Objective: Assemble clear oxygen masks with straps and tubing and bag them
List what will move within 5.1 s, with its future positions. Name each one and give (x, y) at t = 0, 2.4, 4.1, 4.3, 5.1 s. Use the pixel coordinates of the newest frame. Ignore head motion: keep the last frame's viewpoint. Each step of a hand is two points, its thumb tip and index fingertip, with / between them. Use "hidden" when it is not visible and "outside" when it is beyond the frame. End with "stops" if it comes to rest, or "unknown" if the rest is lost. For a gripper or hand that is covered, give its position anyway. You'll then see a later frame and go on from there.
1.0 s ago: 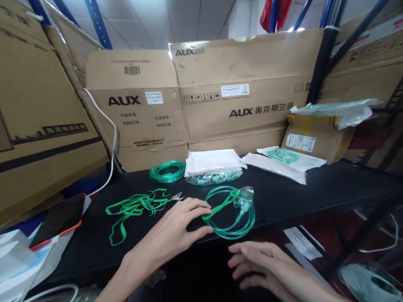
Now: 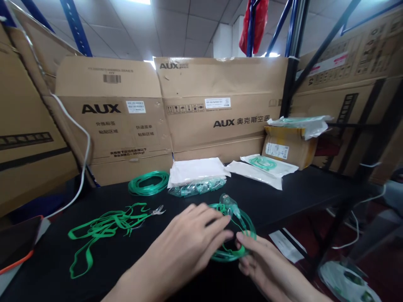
oxygen mask with green strap and coiled tubing: (230, 228) hidden (222, 193) (235, 178) (234, 169)
white and clear packaging pouch: (254, 174) (211, 198) (226, 193) (242, 186) (237, 171)
left hand: (229, 234)/(233, 224) (223, 199)/(226, 205) (272, 225)/(273, 208) (317, 275)/(304, 254) (212, 235)/(212, 255)

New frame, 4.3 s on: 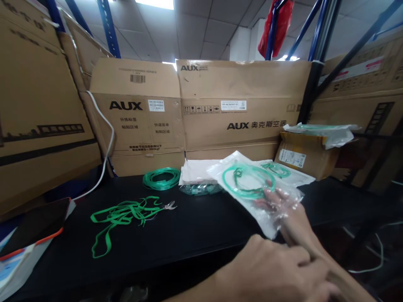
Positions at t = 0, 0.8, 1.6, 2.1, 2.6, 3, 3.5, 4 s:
oxygen mask with green strap and coiled tubing: (248, 181) (245, 172) stops
white and clear packaging pouch: (255, 190) (249, 175) stops
clear green oxygen mask: hidden hidden hidden (232, 197) (209, 224) (204, 226) (203, 225) (206, 222)
small metal nose clip: hidden hidden hidden hidden (170, 205) (177, 213) (185, 216) (194, 218)
left hand: (339, 294)/(323, 269) (223, 235)/(222, 256) (223, 241)/(227, 251) (177, 210)/(181, 203) (173, 212)/(179, 214) (175, 222)/(185, 223) (179, 222)/(188, 218) (192, 223)/(194, 213)
right hand: (261, 191)/(260, 184) (246, 174)/(245, 175) (234, 196)/(231, 186) (232, 201)/(224, 194) (214, 233)/(202, 214) (212, 233)/(202, 217) (216, 230)/(202, 216) (213, 228)/(205, 215)

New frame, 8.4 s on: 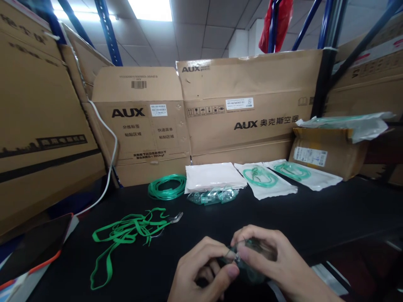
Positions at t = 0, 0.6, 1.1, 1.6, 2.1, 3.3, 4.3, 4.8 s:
clear green oxygen mask: (249, 259) (247, 264) (246, 267) (245, 268) (245, 267) (244, 264) stops
small metal nose clip: (237, 258) (237, 263) (235, 268) (234, 269) (235, 270) (234, 261) (232, 255) (234, 257)
right hand: (235, 247)/(236, 256) (235, 256)/(234, 264) (232, 268)/(235, 272) (233, 275)/(237, 276) (234, 275)/(237, 274) (238, 268)/(238, 269) (230, 251)/(234, 258) (234, 257)/(238, 266)

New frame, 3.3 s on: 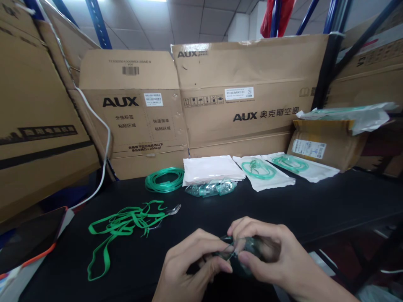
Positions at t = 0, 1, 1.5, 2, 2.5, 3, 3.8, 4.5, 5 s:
clear green oxygen mask: (242, 254) (239, 251) (240, 254) (241, 252) (238, 249) (238, 249) (237, 251) (227, 248) (218, 232)
left hand: (225, 259)/(233, 253) (220, 248)/(229, 255) (224, 253)/(230, 256) (225, 254)/(230, 249) (221, 253)/(225, 257) (226, 252)/(227, 247) (222, 252)/(226, 253) unknown
right hand: (236, 258)/(236, 259) (228, 242)/(232, 249) (232, 248)/(236, 256) (232, 248)/(233, 254) (228, 250)/(230, 255) (231, 250)/(233, 251) (228, 253)/(229, 253) (236, 253)/(237, 268) (228, 256)/(219, 246)

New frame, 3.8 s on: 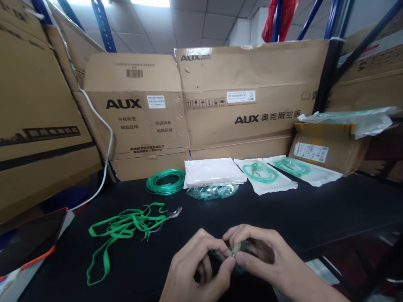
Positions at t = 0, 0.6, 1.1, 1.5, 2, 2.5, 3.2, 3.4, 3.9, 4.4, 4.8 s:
clear green oxygen mask: (239, 257) (230, 254) (220, 236) (224, 239) (224, 244) (225, 245) (226, 243) (226, 241) (222, 242) (222, 243) (224, 245)
right hand: (231, 259)/(232, 259) (240, 259)/(241, 275) (231, 262)/(222, 252) (227, 284)/(218, 249) (220, 286)/(213, 263) (227, 281)/(221, 257) (238, 247)/(226, 246) (237, 247)/(228, 245) (236, 248)/(228, 254) (234, 254)/(225, 259) (235, 256)/(228, 264)

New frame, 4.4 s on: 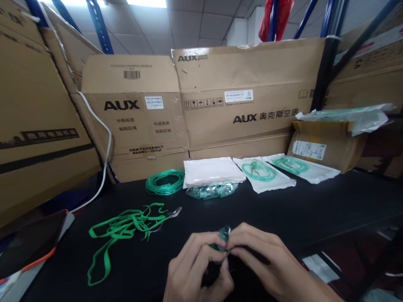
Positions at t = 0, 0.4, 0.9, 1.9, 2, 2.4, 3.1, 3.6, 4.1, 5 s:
clear green oxygen mask: (222, 241) (223, 243) (232, 247) (230, 252) (230, 252) (231, 255) (230, 257) (230, 261) (226, 242) (217, 242)
left hand: (215, 255)/(223, 266) (215, 256)/(225, 267) (222, 258)/(231, 245) (224, 261)/(230, 272) (225, 263)/(230, 272) (224, 262)/(231, 251) (226, 270)/(230, 279) (222, 263)/(231, 280) (216, 246)/(221, 254) (116, 229)/(124, 225)
right hand: (234, 251)/(224, 257) (234, 253)/(227, 261) (241, 260)/(236, 260) (239, 262)/(245, 292) (238, 261)/(244, 293) (236, 267)/(242, 274) (234, 275)/(238, 289) (230, 264)/(243, 286) (232, 252)/(217, 231) (229, 251)/(211, 232)

